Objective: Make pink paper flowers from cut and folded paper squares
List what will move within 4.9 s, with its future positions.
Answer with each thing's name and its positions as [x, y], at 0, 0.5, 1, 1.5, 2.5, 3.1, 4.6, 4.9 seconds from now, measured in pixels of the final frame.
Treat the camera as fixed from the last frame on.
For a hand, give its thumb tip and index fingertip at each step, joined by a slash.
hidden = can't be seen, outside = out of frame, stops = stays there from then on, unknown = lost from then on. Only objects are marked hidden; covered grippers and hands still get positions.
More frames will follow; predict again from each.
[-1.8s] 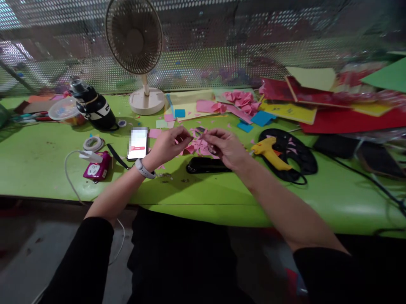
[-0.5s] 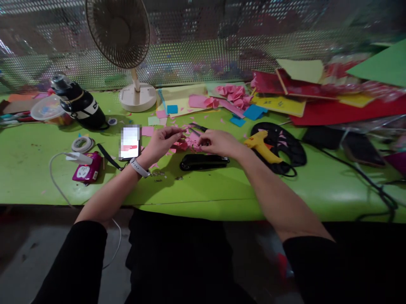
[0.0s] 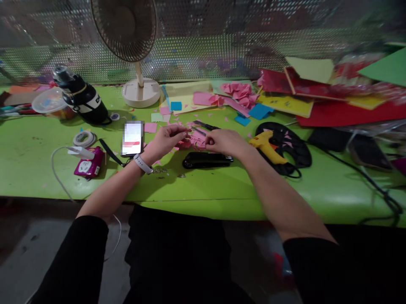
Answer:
thin pink paper strip: [191, 129] [191, 132] [189, 132] [189, 132] [190, 133] [193, 132] [198, 137] [197, 136]
left hand: [188, 134]/[191, 133] [188, 136]/[191, 136] [189, 136]/[192, 135] [189, 136]/[192, 136] [189, 137]/[192, 137] [188, 136]/[191, 136] [194, 142]/[198, 140] [194, 140]/[197, 141]
right hand: [201, 147]/[207, 147] [211, 143]/[209, 150] [207, 145]/[208, 149] [210, 142]/[209, 149] [218, 147]/[218, 150] [193, 137]/[196, 137] [197, 137]/[204, 134] [197, 137]/[202, 133]

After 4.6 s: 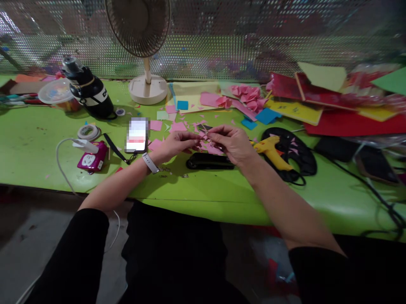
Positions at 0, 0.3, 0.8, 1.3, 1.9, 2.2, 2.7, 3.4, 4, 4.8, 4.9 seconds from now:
left hand: [199, 142]/[203, 140] [200, 140]/[202, 141] [199, 137]/[201, 138] [205, 143]/[202, 144] [207, 148]/[204, 147] [205, 138]/[197, 143] [203, 138]/[198, 139] [203, 138]/[201, 138] [203, 139]/[200, 139] [197, 128]/[191, 131] [200, 136]/[196, 136]
right hand: [203, 137]/[210, 135] [203, 137]/[208, 134] [200, 141]/[206, 138] [202, 146]/[206, 139] [203, 151]/[202, 143] [202, 145]/[202, 138] [196, 148]/[197, 145] [198, 145]/[198, 147] [198, 144]/[198, 144] [210, 136]/[211, 138] [216, 134]/[218, 137]

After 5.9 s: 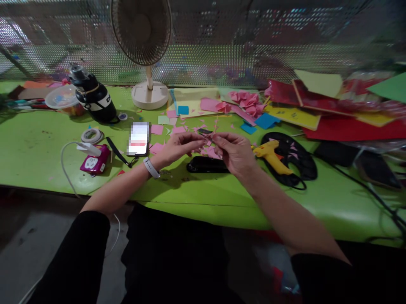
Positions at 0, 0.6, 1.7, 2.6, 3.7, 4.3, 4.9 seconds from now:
thin pink paper strip: [212, 135] [212, 136] [205, 135] [205, 139] stops
right hand: [210, 138]/[211, 138] [211, 136]/[211, 136] [208, 142]/[203, 142] [205, 146]/[199, 147] [203, 148]/[198, 147] [202, 149]/[201, 154] [203, 147]/[198, 149]

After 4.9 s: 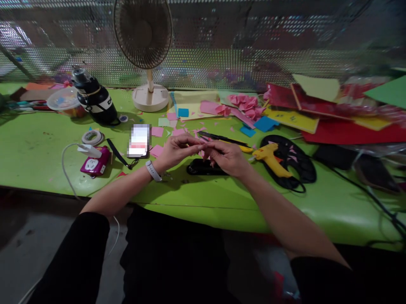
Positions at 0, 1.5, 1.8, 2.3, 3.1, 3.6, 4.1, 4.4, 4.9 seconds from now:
left hand: [205, 149]/[203, 146] [197, 136]/[194, 134] [193, 132]/[189, 131] [188, 133]/[186, 133] [200, 150]/[199, 147] [202, 151]/[197, 145] [203, 152]/[198, 147] [202, 144]/[198, 138] [202, 145]/[199, 143]
right hand: [203, 150]/[198, 152] [207, 143]/[203, 144] [209, 140]/[206, 143] [212, 152]/[211, 154] [202, 147]/[196, 144] stops

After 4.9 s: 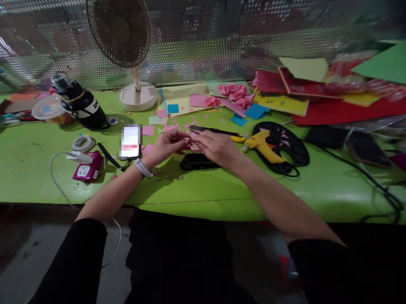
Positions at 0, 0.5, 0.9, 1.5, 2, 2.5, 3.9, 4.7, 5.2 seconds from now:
yellow hot glue gun: [261, 143] [261, 143] [261, 143] [261, 143] [261, 143] hidden [217, 132] [214, 139] [212, 142]
folded pink paper flower: [175, 147] [175, 147] [181, 143] [185, 135] [191, 137] [188, 133] [177, 133] stops
left hand: [192, 141]/[190, 139] [181, 139]/[176, 142] [174, 148]/[173, 151] [182, 139]/[181, 141] [191, 142]/[187, 136] [187, 137]/[181, 139] [186, 137]/[176, 137] [190, 137]/[181, 139] [190, 138]/[182, 140]
right hand: [196, 143]/[189, 140] [198, 144]/[196, 145] [200, 147]/[197, 148] [190, 144]/[192, 140] [194, 138]/[198, 140] [221, 130]/[221, 129] [205, 142]/[215, 141] unknown

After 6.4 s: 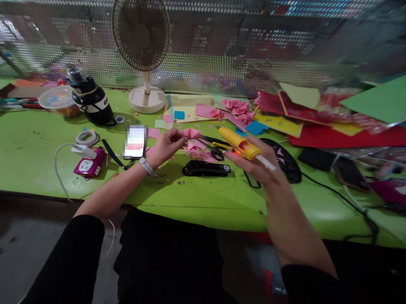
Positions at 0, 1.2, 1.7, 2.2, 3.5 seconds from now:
yellow hot glue gun: [239, 145] [266, 163] stops
folded pink paper flower: [192, 134] [188, 132] [188, 135] [193, 142] [195, 144]
left hand: [190, 139]/[184, 140] [186, 136]/[182, 139] [186, 139]/[182, 140] [191, 148]/[190, 148] [192, 152]/[188, 153]
right hand: [222, 153]/[236, 152] [199, 154]/[196, 156] [198, 154]/[197, 156] [202, 147]/[203, 148] [197, 146]/[203, 148]

